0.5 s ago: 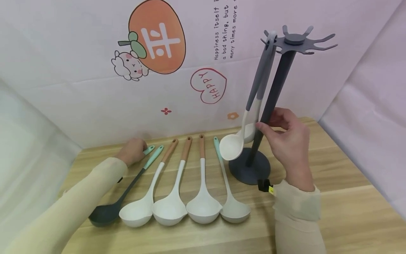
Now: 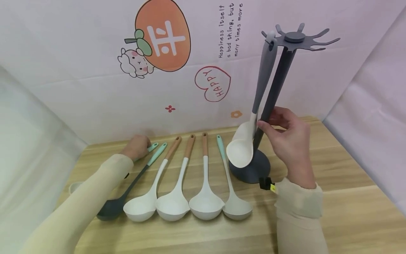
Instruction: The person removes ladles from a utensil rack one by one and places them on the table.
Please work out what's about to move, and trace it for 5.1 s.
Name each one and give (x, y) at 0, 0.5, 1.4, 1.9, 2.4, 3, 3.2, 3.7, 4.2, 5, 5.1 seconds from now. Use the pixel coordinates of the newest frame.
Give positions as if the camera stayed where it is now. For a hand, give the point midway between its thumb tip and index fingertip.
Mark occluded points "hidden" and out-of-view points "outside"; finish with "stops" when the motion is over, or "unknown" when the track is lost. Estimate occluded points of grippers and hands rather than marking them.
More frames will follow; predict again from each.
left hand: (152, 150) (156, 142) (278, 140) (267, 127) (268, 128) (265, 130) (266, 131) (261, 130) (261, 131) (265, 132) (266, 132)
right hand: (266, 117) (266, 117) (275, 119) (285, 117) (276, 118) (265, 118) (267, 120) (265, 121) (269, 114) (281, 113) (282, 111)

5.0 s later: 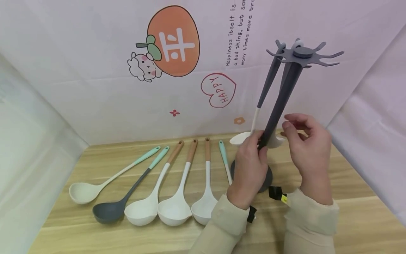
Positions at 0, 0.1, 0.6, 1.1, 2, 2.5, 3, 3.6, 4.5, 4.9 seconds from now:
ladle with light gray handle: (282, 100) (282, 100) (282, 100) (290, 107) (311, 103) (318, 105) (313, 105) (311, 106) (326, 117) (319, 130)
dark gray utensil rack: (277, 112) (276, 112) (276, 112) (279, 112) (273, 112) (270, 112) stops
right hand: (286, 121) (287, 119) (283, 119) (291, 119) (304, 119) (310, 121) (306, 121) (304, 122) (318, 119) (317, 130)

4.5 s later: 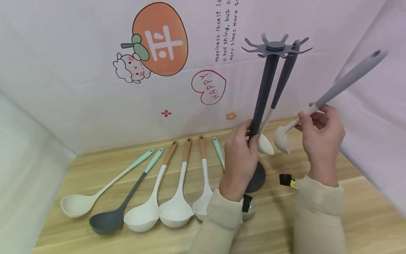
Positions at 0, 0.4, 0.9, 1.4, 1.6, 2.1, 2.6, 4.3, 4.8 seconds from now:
ladle with light gray handle: (315, 107) (308, 120) (298, 128) (306, 121) (310, 124) (299, 146) (285, 159) hidden (279, 166)
right hand: (307, 110) (307, 120) (302, 122) (325, 104) (333, 99) (295, 119) (275, 138) unknown

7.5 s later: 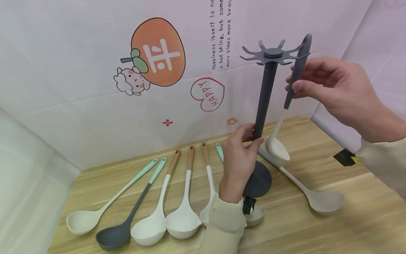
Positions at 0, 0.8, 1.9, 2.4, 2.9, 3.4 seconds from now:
white ladle with dark gray handle: (285, 109) (306, 113) (302, 149) (293, 151) (291, 153) (290, 155)
right hand: (298, 81) (312, 92) (288, 135) (279, 142) (278, 146) (277, 148)

